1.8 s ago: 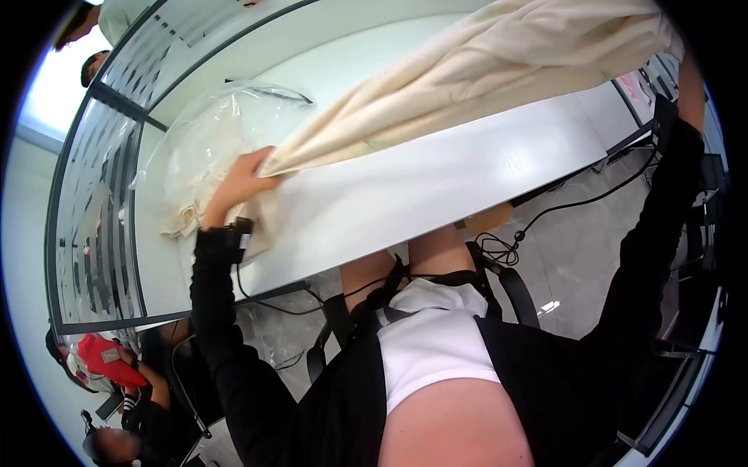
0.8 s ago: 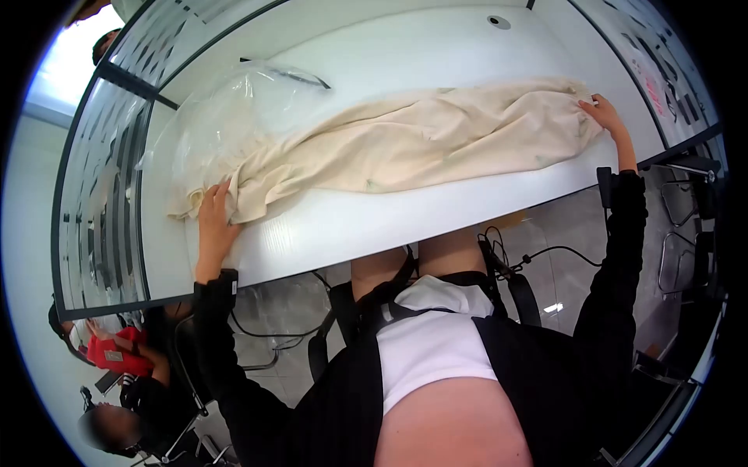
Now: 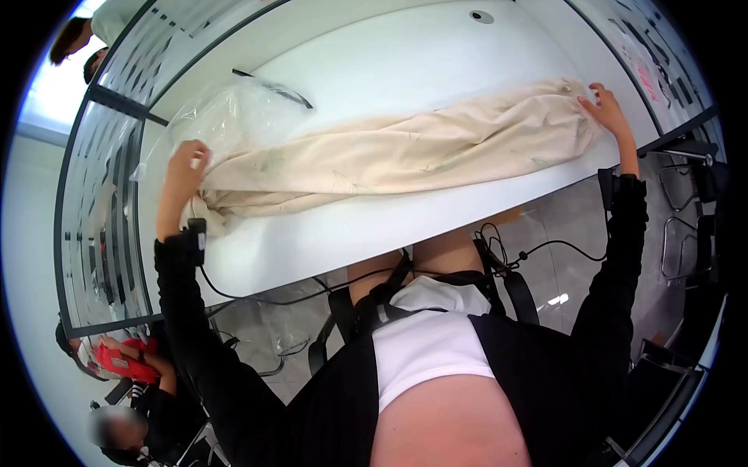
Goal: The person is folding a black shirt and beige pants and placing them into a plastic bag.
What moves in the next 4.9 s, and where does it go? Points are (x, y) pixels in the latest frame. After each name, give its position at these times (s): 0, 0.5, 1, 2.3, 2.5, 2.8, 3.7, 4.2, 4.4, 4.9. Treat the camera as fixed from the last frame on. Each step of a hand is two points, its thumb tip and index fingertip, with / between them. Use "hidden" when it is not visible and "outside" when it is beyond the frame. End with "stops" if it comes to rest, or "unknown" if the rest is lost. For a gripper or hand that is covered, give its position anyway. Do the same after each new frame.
beige floral pants: (397, 152) (414, 154) (403, 155) (426, 117) (423, 114) (423, 114) (410, 115) (396, 116) (374, 117) (377, 121)
left hand: (210, 155)/(207, 151) (281, 203)/(283, 186) (251, 205)/(247, 195) (137, 136)/(130, 136) (152, 135)/(145, 128) (225, 236)/(223, 208) (220, 226)/(214, 213) (148, 207)/(149, 203) (155, 195)/(152, 193) (208, 250)/(195, 247)
right hand: (581, 98)/(589, 87) (583, 160)/(570, 136) (602, 99)/(598, 93) (537, 3)/outside (540, 23)/(541, 12) (579, 94)/(586, 88) (580, 94)/(580, 102) (582, 96)/(582, 103) stops

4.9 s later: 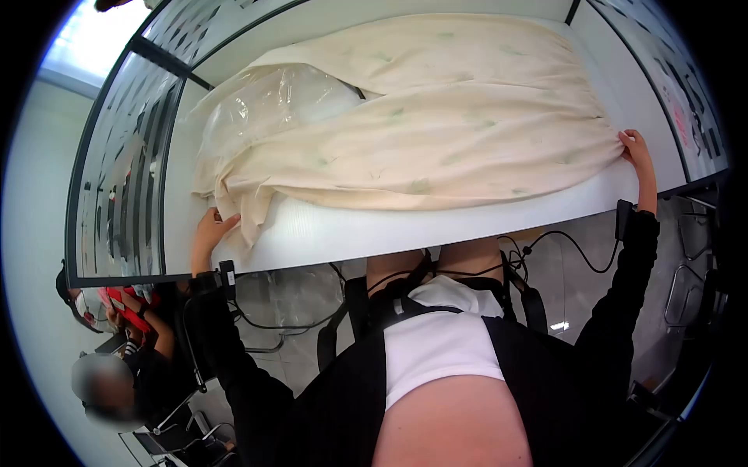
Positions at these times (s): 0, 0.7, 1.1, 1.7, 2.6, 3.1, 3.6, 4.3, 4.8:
beige floral pants: (421, 117) (427, 125) (442, 117) (421, 127) (409, 120) (408, 124) (399, 124) (410, 128) (402, 127)
left hand: (233, 216)/(220, 212) (182, 168)/(182, 167) (205, 77)/(206, 72) (251, 78)/(253, 74) (221, 97)/(222, 85) (220, 89)/(217, 85) (189, 84)/(187, 85) (244, 90)/(249, 81) (217, 63)/(218, 61)
right hand: (619, 130)/(620, 131) (628, 147)/(631, 142) (598, 56)/(598, 54) (564, 46)/(557, 33) (591, 44)/(592, 37) (599, 42)/(597, 38) (622, 38)/(621, 35) (615, 50)/(614, 48) (622, 47)/(619, 44)

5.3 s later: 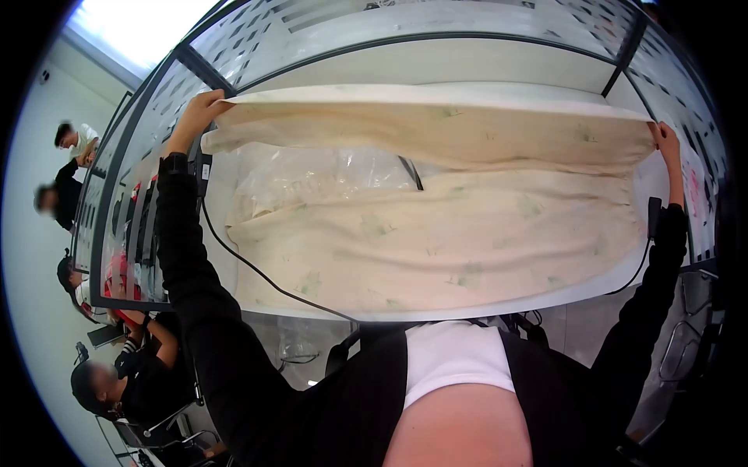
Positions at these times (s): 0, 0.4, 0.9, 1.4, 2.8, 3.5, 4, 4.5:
beige floral pants: (438, 198) (436, 197) (432, 224) (420, 248) (438, 256) (460, 248) (477, 254) (486, 254)
left hand: (228, 101)/(216, 107) (206, 115)/(201, 114) (157, 171)/(158, 164) (237, 281)/(236, 276) (239, 298)/(242, 288) (275, 229)/(271, 224) (301, 230)/(299, 223) (348, 229)/(347, 220)
right hand: (650, 120)/(658, 136) (653, 138)/(659, 144) (668, 165)/(670, 159) (631, 234)/(635, 224) (651, 231)/(645, 230) (651, 203)/(650, 201) (682, 131)/(685, 125) (632, 131)/(637, 116)

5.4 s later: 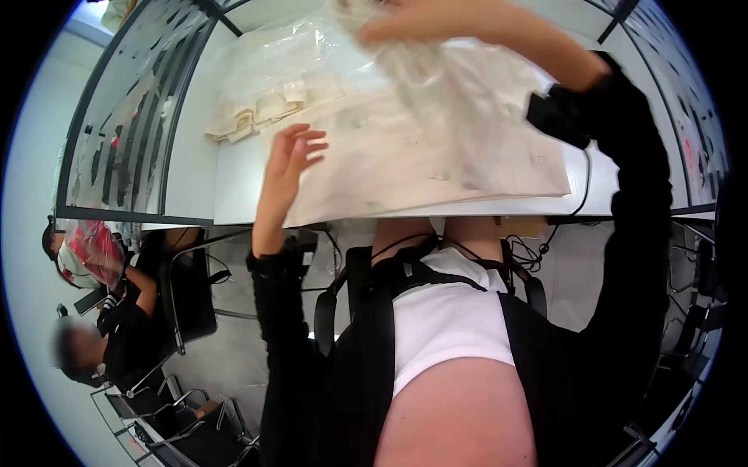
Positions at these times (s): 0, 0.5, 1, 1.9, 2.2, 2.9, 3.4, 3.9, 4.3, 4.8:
beige floral pants: (438, 134) (417, 140) (429, 139) (404, 154) (414, 158) (451, 153) (429, 158) (417, 158) (404, 159) (417, 161)
left hand: (298, 137)/(307, 126) (307, 157)/(311, 162) (298, 145)/(300, 141) (279, 173)/(279, 175) (292, 168)/(290, 170) (319, 134)/(318, 131) (277, 173)/(271, 170) (273, 168)/(271, 171) (260, 177)/(255, 183) (424, 180)/(410, 142)
right hand: (358, 53)/(370, 45) (509, 112)/(504, 105) (561, 146)/(556, 140) (535, 138)/(533, 134) (525, 136)/(530, 135) (547, 148)/(550, 148) (548, 144)/(547, 144) (535, 147)/(537, 147) (517, 152)/(529, 154) (533, 140)/(535, 147)

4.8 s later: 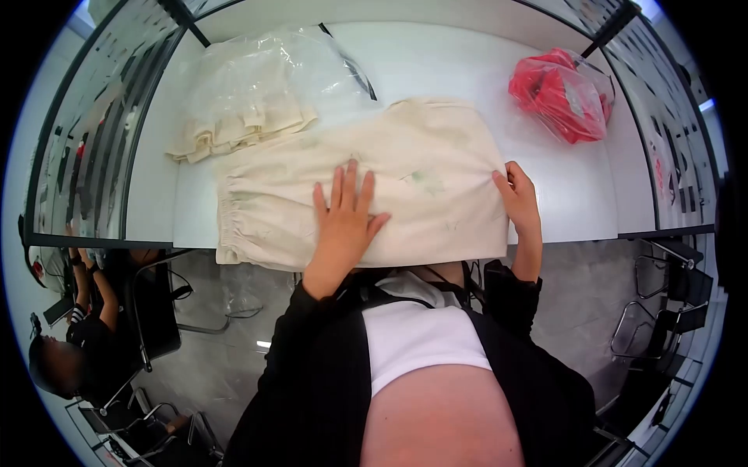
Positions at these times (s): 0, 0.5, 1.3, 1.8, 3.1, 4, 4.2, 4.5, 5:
beige floral pants: (374, 193) (386, 190) (374, 182) (377, 180) (291, 190) (307, 188) (326, 189) (357, 179) (427, 227)
left hand: (380, 213)/(367, 175) (416, 165)/(382, 133) (338, 201)/(320, 161) (337, 199)/(321, 160) (203, 245)/(204, 236) (263, 206)/(259, 167) (264, 210)/(260, 171) (266, 207)/(247, 168) (411, 257)/(390, 179)
right hand: (495, 173)/(497, 178) (498, 182)/(501, 183) (397, 206)/(371, 155) (504, 150)/(516, 127) (383, 181)/(386, 169) (362, 207)/(344, 162) (388, 199)/(366, 154) (423, 203)/(397, 153) (457, 205)/(422, 147)

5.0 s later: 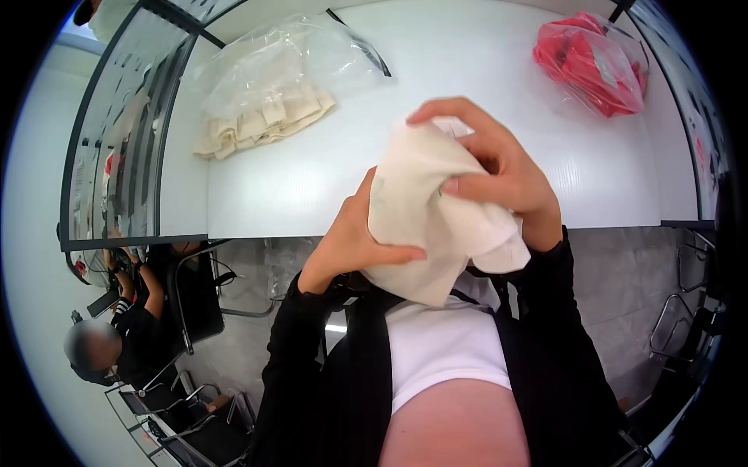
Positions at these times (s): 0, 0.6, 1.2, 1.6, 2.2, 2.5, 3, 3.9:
beige floral pants: (435, 216) (415, 203) (429, 204) (508, 169) (508, 165) (492, 165) (440, 182) (451, 197)
clear plastic bag with black zipper: (294, 61) (294, 61) (294, 61) (294, 61) (278, 56) (344, 58) (390, 41) (398, 80)
left hand: (422, 247)/(400, 164) (399, 254)/(371, 183) (397, 222)/(371, 162) (417, 53)/(410, 44) (349, 67)/(363, 58) (347, 107)/(374, 93) (328, 141)/(350, 94) (360, 192)/(402, 160)
right hand: (460, 192)/(417, 129) (434, 219)/(432, 192) (434, 192)/(444, 130) (515, 149)/(495, 138) (527, 150)/(503, 133) (497, 143)/(472, 129) (447, 157)/(431, 129) (454, 177)/(444, 119)

